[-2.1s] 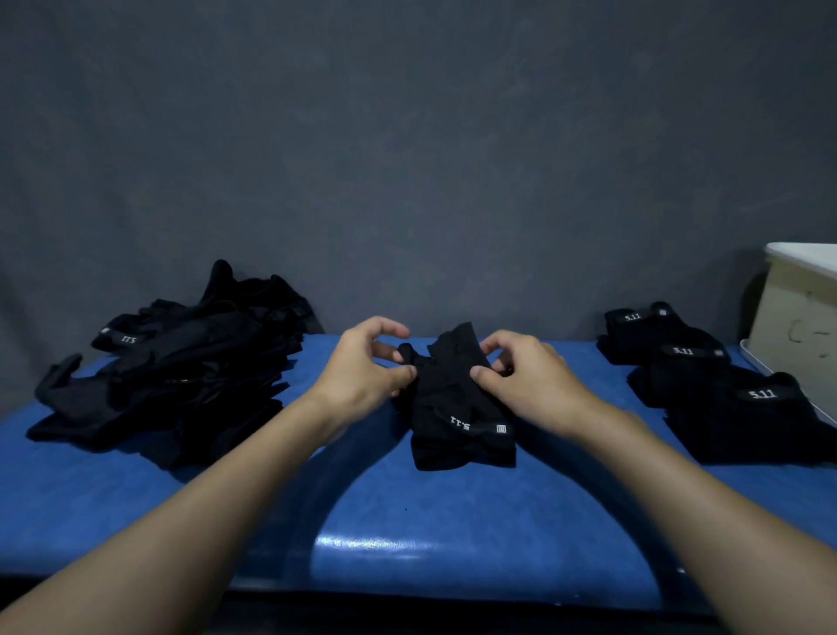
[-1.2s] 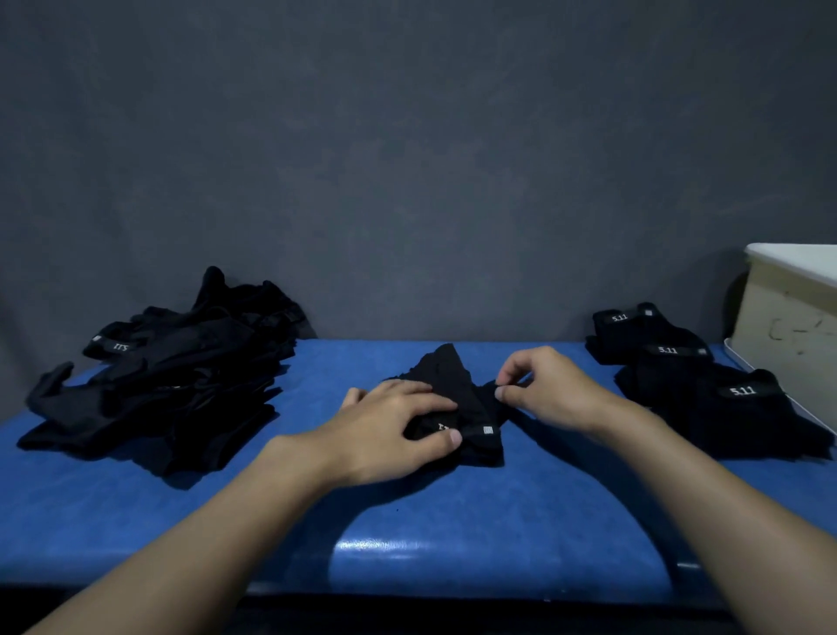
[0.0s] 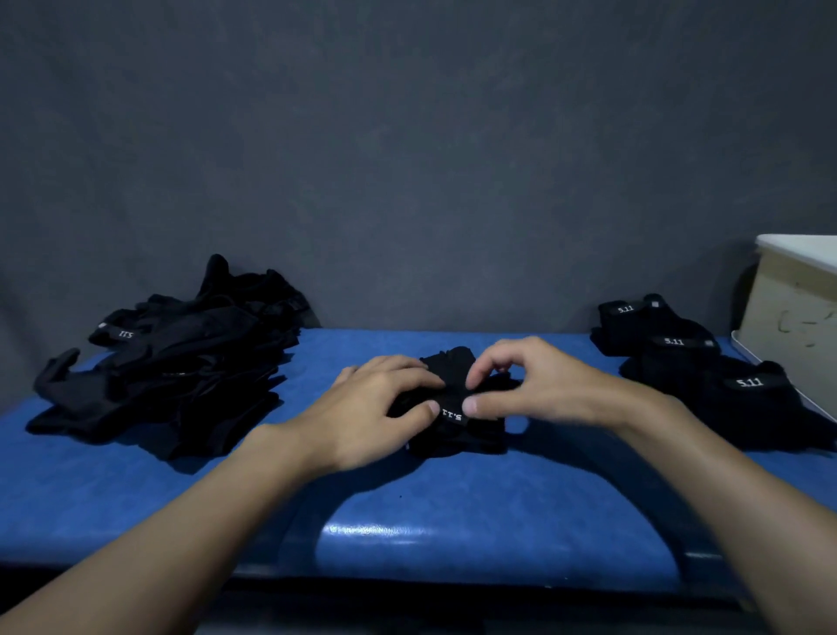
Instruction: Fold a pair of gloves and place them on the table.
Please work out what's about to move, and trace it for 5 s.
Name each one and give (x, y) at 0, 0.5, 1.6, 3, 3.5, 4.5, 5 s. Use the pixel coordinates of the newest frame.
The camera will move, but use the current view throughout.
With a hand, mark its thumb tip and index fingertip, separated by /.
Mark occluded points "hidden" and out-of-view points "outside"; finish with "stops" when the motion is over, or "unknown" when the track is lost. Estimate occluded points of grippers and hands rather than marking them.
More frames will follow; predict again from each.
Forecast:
pair of black fingerless gloves: (456, 406) (448, 404) (455, 391) (438, 388) (441, 391) (741, 511) outside
left hand: (442, 402)/(446, 381) (435, 454)/(449, 391) (428, 403)/(440, 389) (421, 394)/(413, 351) (420, 413)/(415, 366) (696, 543)/(671, 447) (789, 515)/(757, 430)
right hand: (460, 408)/(464, 387) (492, 454)/(465, 409) (485, 402)/(468, 384) (459, 360)/(474, 335) (456, 417)/(456, 354) (756, 557)/(741, 453) outside/(830, 432)

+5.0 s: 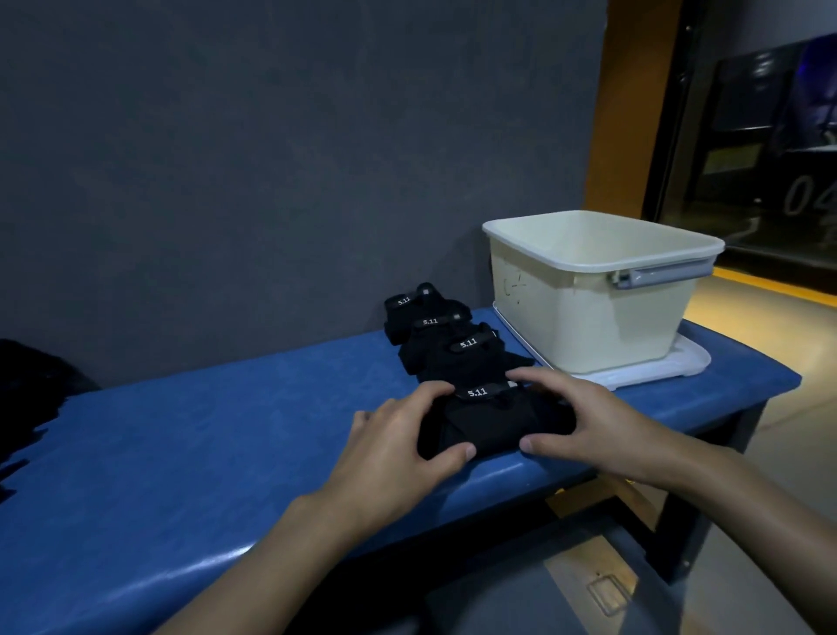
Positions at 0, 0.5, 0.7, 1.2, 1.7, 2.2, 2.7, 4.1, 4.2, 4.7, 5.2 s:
pair of black fingerless gloves: (494, 419) (501, 411) (501, 411) (481, 407) (415, 429) stops
black fingerless glove: hidden hidden hidden hidden hidden outside outside (91, 394) (110, 397) (108, 420) (86, 438)
left hand: (471, 442)/(453, 382) (480, 432)/(459, 371) (481, 436)/(460, 374) (417, 408)/(399, 364) (93, 421)/(105, 396) outside outside (43, 350)/(38, 350) (63, 353)/(59, 347) (89, 379)/(98, 357) (92, 447)/(109, 428)
right hand: (518, 444)/(500, 369) (523, 436)/(509, 360) (524, 437)/(512, 357) (454, 405)/(450, 331) (169, 424)/(167, 379) outside outside (171, 359)/(163, 360) (186, 356)/(175, 356) (177, 397)/(192, 363) (134, 434)/(153, 411)

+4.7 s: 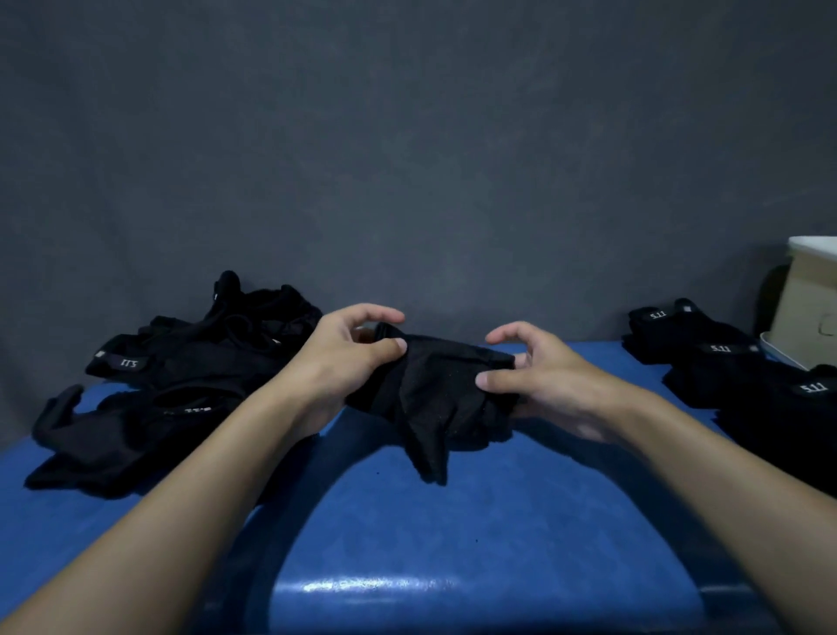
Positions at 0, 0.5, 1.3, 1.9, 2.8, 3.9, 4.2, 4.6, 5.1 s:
black fingerless glove: (434, 393) (410, 405) (419, 400) (385, 401) (433, 401) stops
black fingerless glove: hidden hidden hidden (243, 459) (232, 364) (447, 385) (526, 397) (539, 433) (528, 425)
left hand: (402, 344)/(408, 323) (391, 410)/(395, 393) (415, 424)/(417, 399) (299, 400)/(298, 380) (203, 319)/(211, 312) (399, 350)/(391, 310) (476, 346)/(489, 321) (545, 415)/(539, 385) (514, 416)/(496, 377)
right hand: (474, 380)/(480, 345) (432, 408)/(442, 388) (435, 398)/(444, 389) (365, 395)/(363, 373) (279, 360)/(326, 290) (464, 324)/(464, 341) (554, 351)/(547, 349) (594, 418)/(583, 404) (536, 436)/(537, 393)

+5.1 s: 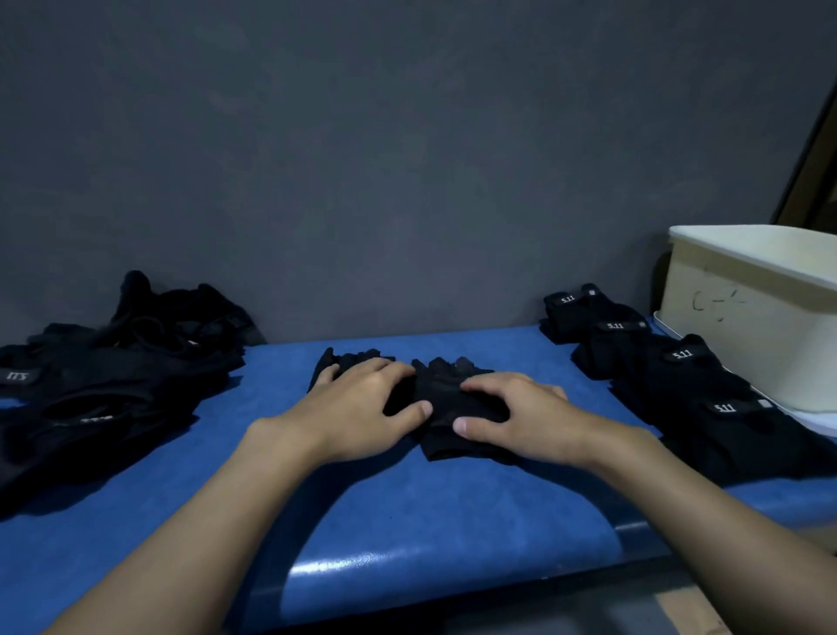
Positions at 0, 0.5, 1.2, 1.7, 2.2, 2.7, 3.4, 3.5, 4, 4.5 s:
black fingerless glove: (347, 365) (358, 389) (315, 401) stops
black fingerless glove: (455, 408) (460, 409) (472, 411) stops
black fingerless glove: hidden hidden (105, 390) (99, 398) (126, 348) (276, 362) (412, 353) (416, 353) (375, 343) (373, 386)
left hand: (430, 398)/(417, 364) (390, 390)/(386, 370) (74, 385)/(87, 361) (79, 409)/(91, 397) (85, 351)/(96, 292) (258, 319)/(252, 274) (380, 290)/(383, 273) (387, 291)/(390, 276) (358, 293)/(348, 276) (356, 389)/(347, 368)
right hand: (451, 415)/(455, 376) (438, 392)/(442, 362) (131, 438)/(134, 405) (115, 448)/(130, 385) (162, 352)/(159, 302) (296, 303)/(296, 279) (426, 316)/(422, 320) (430, 321)/(424, 322) (416, 311)/(424, 307) (401, 345)/(416, 365)

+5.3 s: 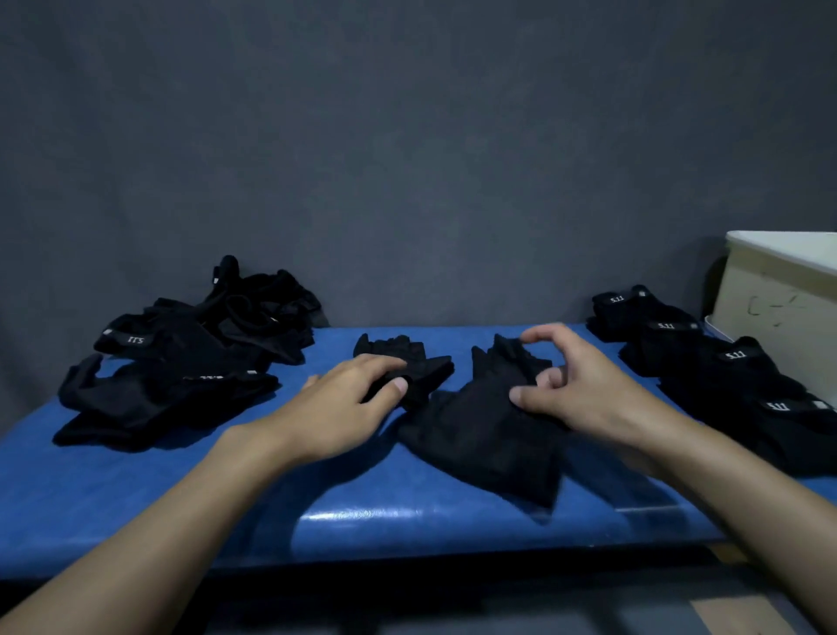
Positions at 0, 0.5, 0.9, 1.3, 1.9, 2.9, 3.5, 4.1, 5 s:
black fingerless glove: (405, 367) (405, 367) (405, 367) (413, 340) (395, 344) stops
black fingerless glove: (528, 395) (528, 395) (500, 365) (498, 355) stops
black fingerless glove: (494, 426) (482, 455) (482, 455) (482, 455) (464, 445) (464, 483) stops
black fingerless glove: hidden hidden hidden hidden hidden (208, 387) (188, 382) (286, 329) (406, 411)
left hand: (404, 376)/(409, 354) (404, 366)/(415, 367) (406, 355)/(409, 349) (432, 352)/(428, 348) (448, 457)/(444, 402) (207, 387)/(205, 356) (195, 318)/(203, 314) (271, 304)/(275, 289) (349, 421)/(393, 380)
right hand: (509, 395)/(512, 346) (541, 368)/(540, 345) (519, 385)/(509, 358) (508, 355)/(496, 330) (479, 453)/(471, 413) (263, 413)/(258, 390) (238, 371)/(236, 343) (322, 313)/(336, 280) (442, 374)/(441, 369)

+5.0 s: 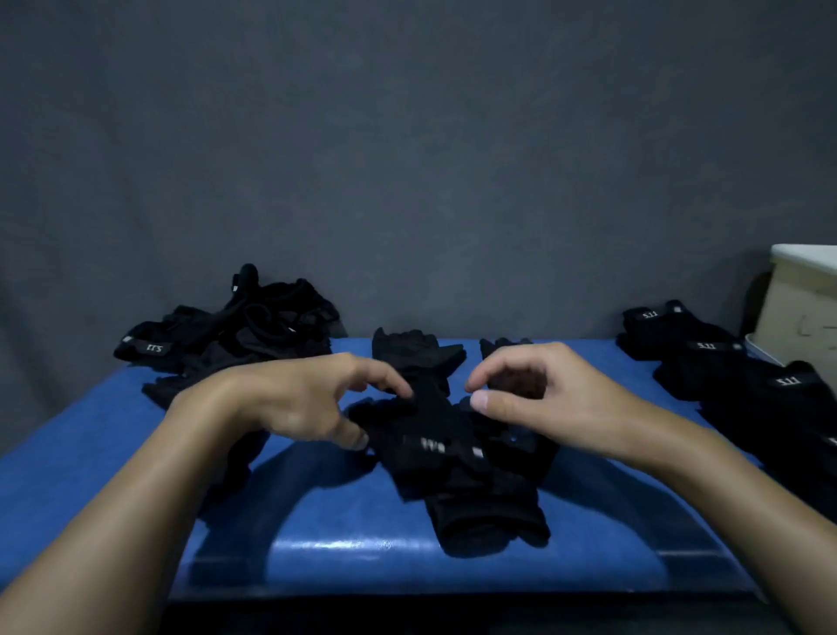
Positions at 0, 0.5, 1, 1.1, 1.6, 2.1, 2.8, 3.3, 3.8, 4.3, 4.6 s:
black fingerless glove: (490, 508) (490, 508) (490, 508) (490, 508) (490, 508) (490, 508) (499, 534) (500, 529) (490, 516) (498, 470) (488, 469)
black fingerless glove: (429, 435) (421, 444) (433, 405) (448, 400) (481, 449) (489, 448) (492, 461) (486, 464) (481, 465) (494, 450) (485, 450)
left hand: (368, 442)/(415, 399) (397, 444)/(403, 413) (385, 374)/(401, 354) (397, 364)/(415, 342) (459, 427)/(465, 407) (495, 477)/(483, 437) (501, 479)/(488, 473) (494, 517)/(469, 456) (473, 568)/(481, 475) (457, 428)/(450, 442) (446, 421)/(432, 417)
right hand: (469, 399)/(467, 392) (432, 416)/(420, 395) (447, 388)/(442, 349) (467, 382)/(461, 346) (495, 457)/(484, 410) (499, 452)/(487, 426) (498, 466)/(485, 423) (512, 443)/(495, 414) (531, 541)/(492, 481) (523, 426)/(508, 385) (500, 444)/(503, 372)

